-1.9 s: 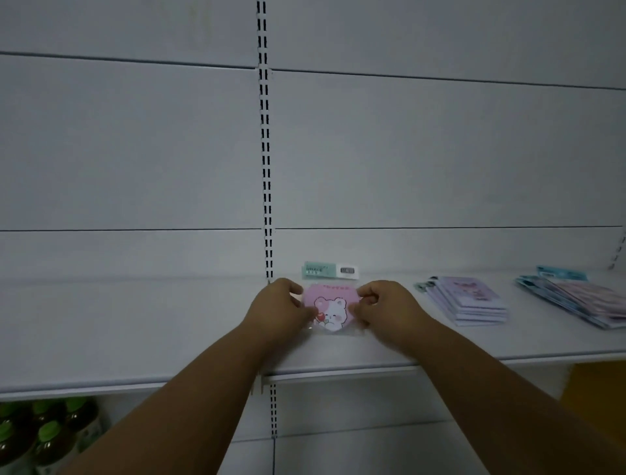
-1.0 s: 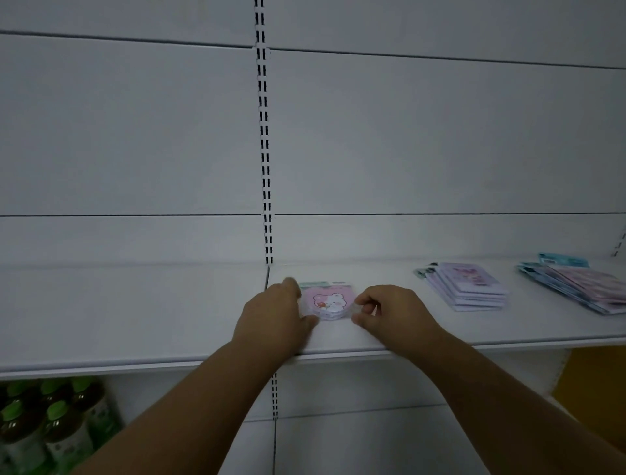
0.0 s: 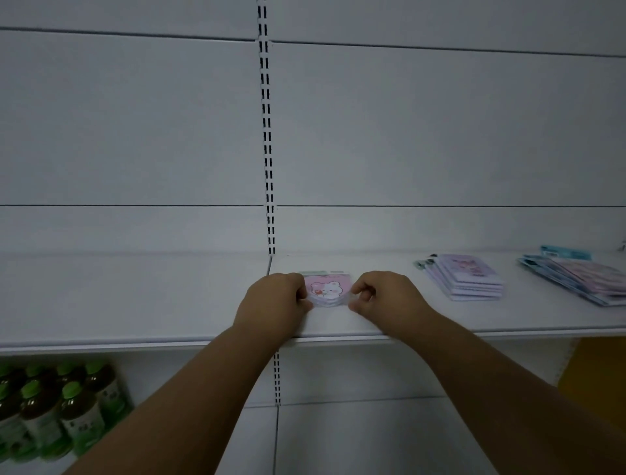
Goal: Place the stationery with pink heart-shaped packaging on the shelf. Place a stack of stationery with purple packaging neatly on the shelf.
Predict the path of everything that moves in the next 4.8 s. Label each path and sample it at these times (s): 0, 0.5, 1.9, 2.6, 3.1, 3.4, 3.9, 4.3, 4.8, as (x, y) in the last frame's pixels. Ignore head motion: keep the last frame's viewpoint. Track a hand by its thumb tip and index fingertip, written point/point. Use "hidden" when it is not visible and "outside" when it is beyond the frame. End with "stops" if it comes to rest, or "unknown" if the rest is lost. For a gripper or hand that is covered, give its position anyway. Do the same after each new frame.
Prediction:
pink heart-shaped stationery packs: (326, 288) (312, 288) stops
stack of purple stationery packs: (466, 275) hidden (451, 251) (443, 257) (436, 274) (447, 273) stops
left hand: (309, 297)/(301, 296) (391, 272)/(381, 270) (433, 260)/(428, 232) (431, 273)/(431, 269) (419, 272)/(412, 285) (428, 275)/(411, 293) (419, 293)/(415, 300) (426, 290)/(412, 295) (420, 285)/(412, 294)
right hand: (354, 301)/(351, 295) (435, 262)/(433, 259) (453, 244)/(454, 235) (451, 269)/(443, 260) (441, 266)/(458, 286) (464, 272)/(484, 296) (462, 299)/(477, 304) (465, 298)/(480, 303) (464, 295)/(482, 302)

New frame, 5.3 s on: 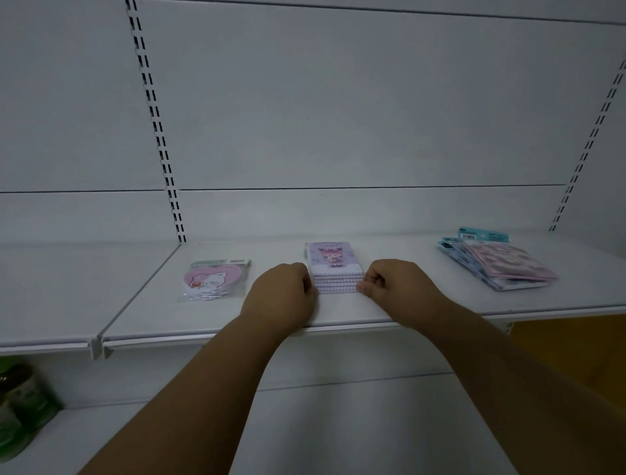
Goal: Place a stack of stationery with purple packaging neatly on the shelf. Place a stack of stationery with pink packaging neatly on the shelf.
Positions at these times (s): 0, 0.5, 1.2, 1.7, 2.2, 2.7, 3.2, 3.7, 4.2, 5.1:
stack of pink stationery packs with blue headers: (498, 261) (498, 261) (498, 261) (498, 261) (498, 261) (498, 261) (498, 261) (499, 262) (488, 237) (477, 238)
left hand: (313, 280)/(304, 287) (311, 269)/(303, 278) (312, 280)/(305, 284) (312, 276)/(303, 283) (311, 282)/(304, 285) (315, 267)/(305, 273) (358, 245)/(350, 256) (481, 243)/(450, 259) (474, 243)/(464, 228) (462, 265)/(450, 247)
right hand: (357, 283)/(369, 289) (360, 272)/(371, 282) (360, 276)/(369, 284) (357, 279)/(368, 285) (356, 283)/(370, 292) (362, 269)/(370, 277) (412, 241)/(421, 250) (499, 235)/(511, 238) (494, 218)/(481, 216) (491, 236)/(486, 235)

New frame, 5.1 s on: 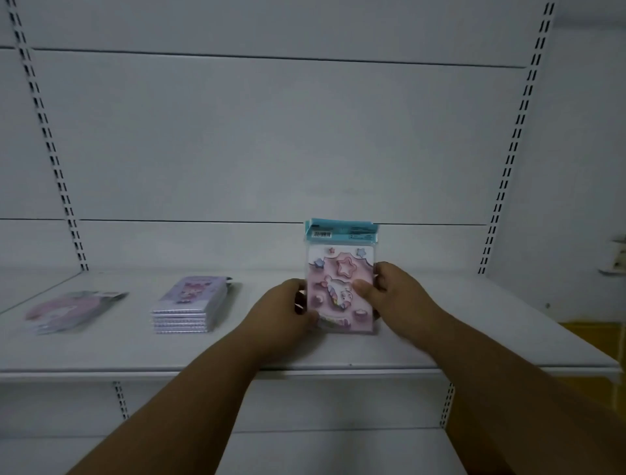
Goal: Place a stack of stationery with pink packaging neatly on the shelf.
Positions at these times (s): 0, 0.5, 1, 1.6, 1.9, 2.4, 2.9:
stack of pink stationery packs with blue headers: (340, 280) (324, 301) stops
left hand: (319, 310)/(316, 289) (301, 299)/(290, 315) (297, 321)/(286, 329) (297, 319)/(285, 329) (300, 309)/(287, 311) (292, 311)/(289, 318) (291, 317)/(289, 320)
right hand: (353, 279)/(358, 277) (339, 279)/(359, 305) (346, 330)/(367, 334) (352, 326)/(365, 333) (353, 315)/(366, 323) (355, 318)/(363, 324) (353, 322)/(363, 327)

